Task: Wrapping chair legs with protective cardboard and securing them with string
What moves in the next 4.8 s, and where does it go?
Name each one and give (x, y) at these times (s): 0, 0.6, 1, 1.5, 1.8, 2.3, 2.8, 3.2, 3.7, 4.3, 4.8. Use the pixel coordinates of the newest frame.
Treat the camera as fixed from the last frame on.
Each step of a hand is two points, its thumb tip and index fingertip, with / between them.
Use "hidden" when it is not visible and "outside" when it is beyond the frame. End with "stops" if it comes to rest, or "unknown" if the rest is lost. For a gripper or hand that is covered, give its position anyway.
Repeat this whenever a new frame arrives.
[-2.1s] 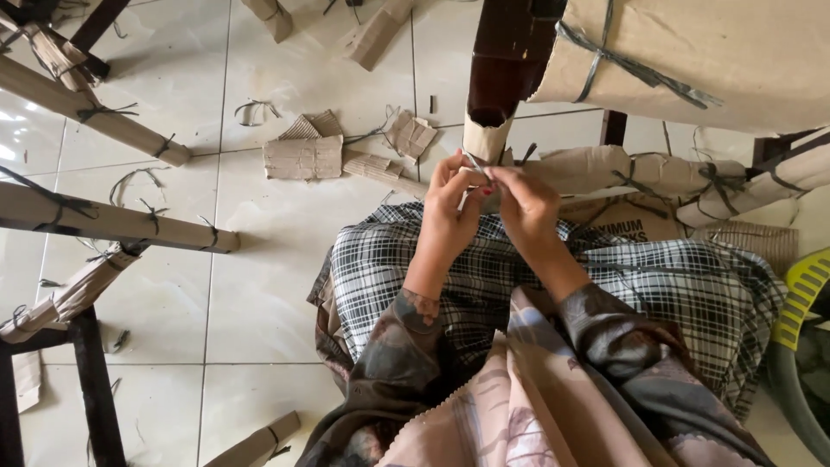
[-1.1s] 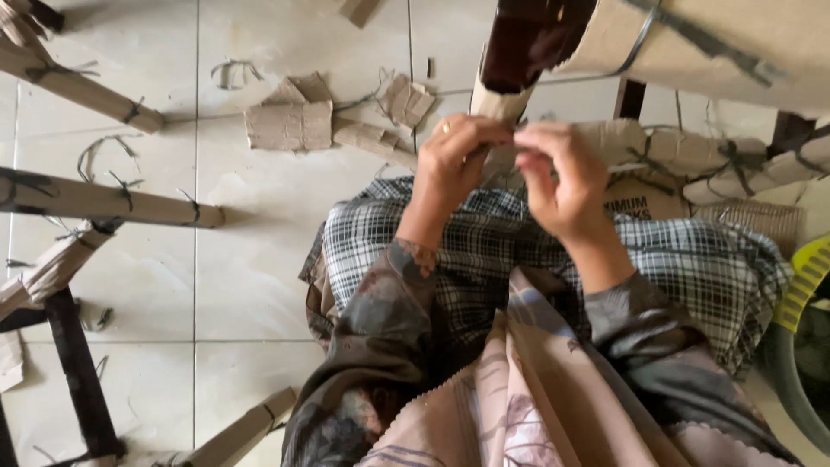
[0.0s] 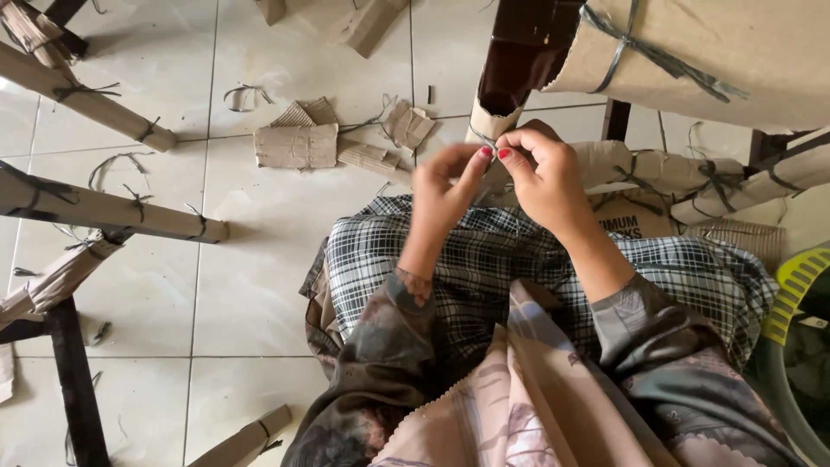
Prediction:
grey plastic string: (492, 145) (490, 134) (504, 132) (510, 145) (500, 136) (500, 142) (495, 134) (494, 137) (488, 142) (485, 145) (486, 138)
left hand: (494, 152)/(493, 151) (459, 141)/(473, 147) (496, 156)/(500, 156) (506, 141)/(507, 132) (499, 140)/(500, 141) (483, 139)/(491, 146) (494, 139)/(480, 115) (483, 144)/(469, 131) (486, 151)/(451, 115) (477, 151)/(432, 137) (464, 175)/(455, 178)
right hand: (499, 148)/(499, 147) (518, 120)/(523, 127) (520, 115)/(541, 122) (515, 147)/(513, 157) (506, 144)/(495, 136) (504, 149)/(496, 153) (511, 136)/(503, 142) (517, 137)/(502, 134) (497, 144)/(497, 146) (488, 141)/(491, 145) (576, 217)/(568, 208)

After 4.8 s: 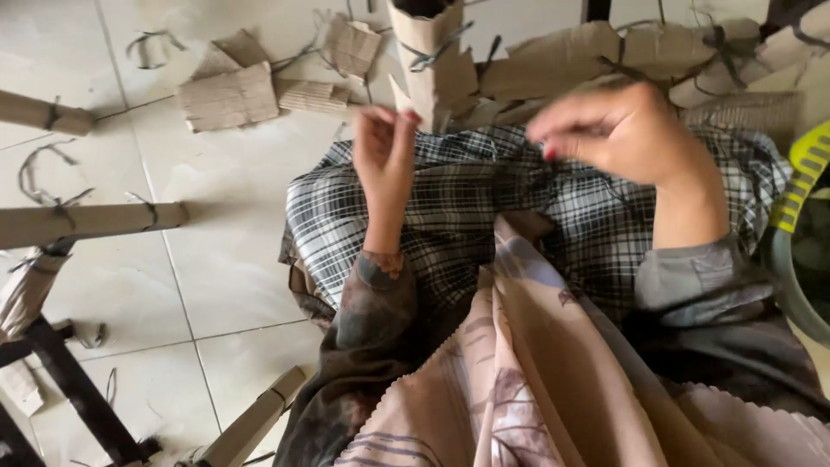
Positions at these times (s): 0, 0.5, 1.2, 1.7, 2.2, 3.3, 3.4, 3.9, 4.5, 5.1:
grey plastic string: hidden (484, 163) (487, 133) (488, 140) (625, 35) (457, 43) (456, 46) (459, 103) (465, 114) (453, 116)
left hand: (409, 118)/(399, 123) (484, 186)/(488, 167) (449, 151)/(459, 152) (429, 149)/(436, 149) (415, 147)/(414, 135) (393, 66)/(400, 64) (375, 73)/(383, 75) (417, 155)/(421, 161) (452, 123)/(458, 110) (440, 116)/(450, 117)
right hand: (547, 150)/(536, 139) (478, 156)/(485, 150) (525, 127)/(519, 124) (528, 134)/(529, 122) (655, 41)/(661, 28) (478, 31)/(479, 37) (476, 39)/(475, 35) (482, 99)/(471, 95) (480, 127)/(474, 121) (451, 148)/(449, 143)

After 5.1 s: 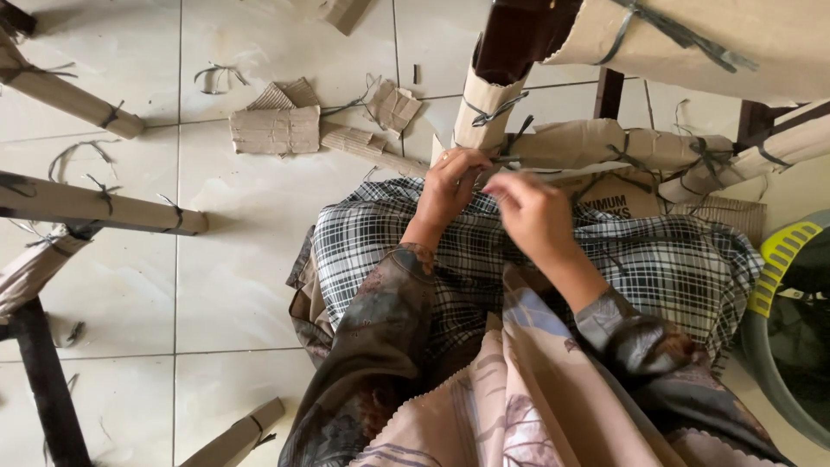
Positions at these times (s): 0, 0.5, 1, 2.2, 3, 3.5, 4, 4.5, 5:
grey plastic string: (493, 163) (477, 163) (467, 163) (494, 145) (485, 155) (473, 152) stops
left hand: (481, 163)/(490, 164) (469, 155)/(472, 150) (440, 161)/(439, 152) (493, 154)/(477, 145) (481, 157)/(485, 156) (472, 148)/(475, 147) (483, 158)/(461, 137) (475, 161)/(454, 136) (473, 164)/(459, 168)
right hand: (488, 189)/(487, 184) (492, 164)/(484, 172) (483, 168)/(483, 166) (508, 132)/(510, 129) (485, 152)/(487, 145) (488, 159)/(482, 158) (491, 157)/(487, 153) (482, 155)/(483, 151) (492, 156)/(481, 149)

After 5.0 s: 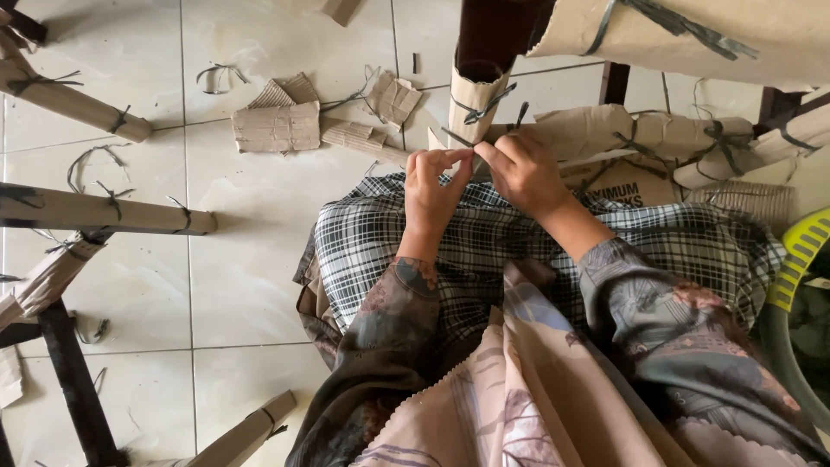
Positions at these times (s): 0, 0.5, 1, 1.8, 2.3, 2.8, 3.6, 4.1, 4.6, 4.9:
grey plastic string: hidden hidden hidden (543, 206) (528, 199) (523, 184) (506, 210) (538, 226) (570, 212) (542, 178)
left hand: (468, 158)/(453, 164) (472, 154)/(435, 144) (449, 154)/(429, 160) (496, 246)/(501, 218) (513, 214)/(517, 212) (477, 195)/(482, 207) (469, 193)/(466, 182) (486, 170)/(436, 142) (478, 156)/(447, 137) (480, 156)/(449, 135)
right hand: (486, 150)/(474, 144) (479, 149)/(476, 150) (493, 143)/(497, 138) (547, 213)/(536, 208) (537, 193)/(536, 194) (570, 165)/(567, 169) (560, 186)/(564, 207) (530, 227)/(526, 229) (563, 215)/(564, 212) (538, 179)/(538, 178)

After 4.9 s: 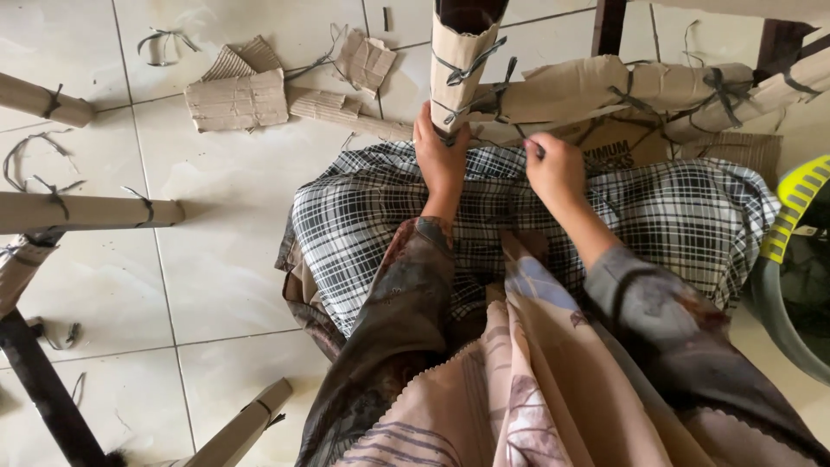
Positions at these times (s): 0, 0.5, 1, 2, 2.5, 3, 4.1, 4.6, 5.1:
dark wooden chair wrapped in cardboard: (580, 86) (580, 91) (584, 90) (584, 90) (581, 80) (580, 54) stops
grey plastic string: (530, 143) (477, 126) (459, 123) (450, 151) (445, 127) (437, 104) (452, 120) (438, 107) (433, 116)
left hand: (464, 122)/(428, 100) (442, 133)/(437, 103) (424, 100)/(419, 97) (427, 145)/(434, 146) (435, 124)/(442, 123) (440, 109)/(435, 103) (452, 127)/(462, 127) (441, 126)/(427, 87) (430, 127)/(409, 75)
right hand: (526, 144)/(526, 143) (502, 123)/(501, 141) (495, 130)/(509, 125) (461, 156)/(457, 155) (449, 133)/(448, 134) (442, 107)/(440, 113) (454, 127)/(452, 135) (440, 110)/(446, 109) (437, 114)/(434, 115)

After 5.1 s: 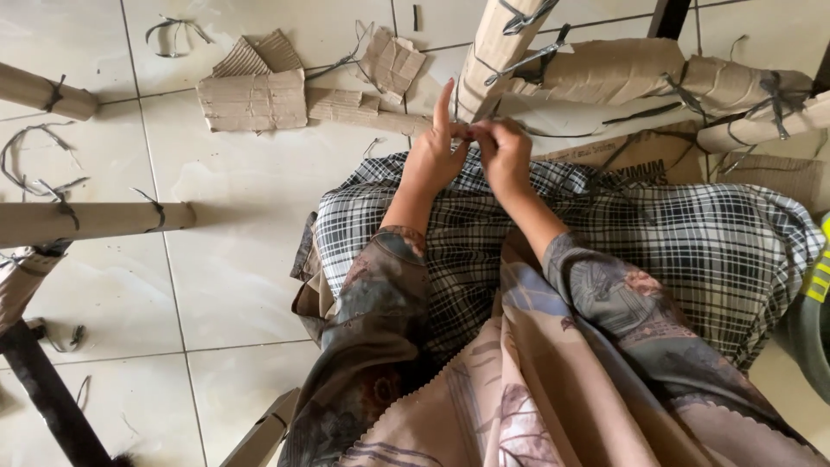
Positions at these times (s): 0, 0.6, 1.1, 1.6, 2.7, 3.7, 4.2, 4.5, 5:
grey plastic string: (469, 128) (469, 132) (478, 128) (477, 122) (476, 112) (482, 125) (480, 114) stops
left hand: (463, 138)/(449, 86) (465, 140)/(467, 136) (458, 132)/(466, 133) (457, 123)/(465, 125) (465, 101)/(466, 114) (478, 109)/(471, 107) (480, 108)/(478, 108) (477, 114)/(469, 110) (477, 116)/(473, 113)
right hand: (473, 127)/(470, 127) (467, 140)/(467, 143) (494, 140)/(493, 139) (469, 167)/(471, 173) (495, 117)/(490, 122) (493, 121)/(490, 121) (473, 122)/(475, 121) (479, 114)/(481, 110) (476, 114)/(472, 107)

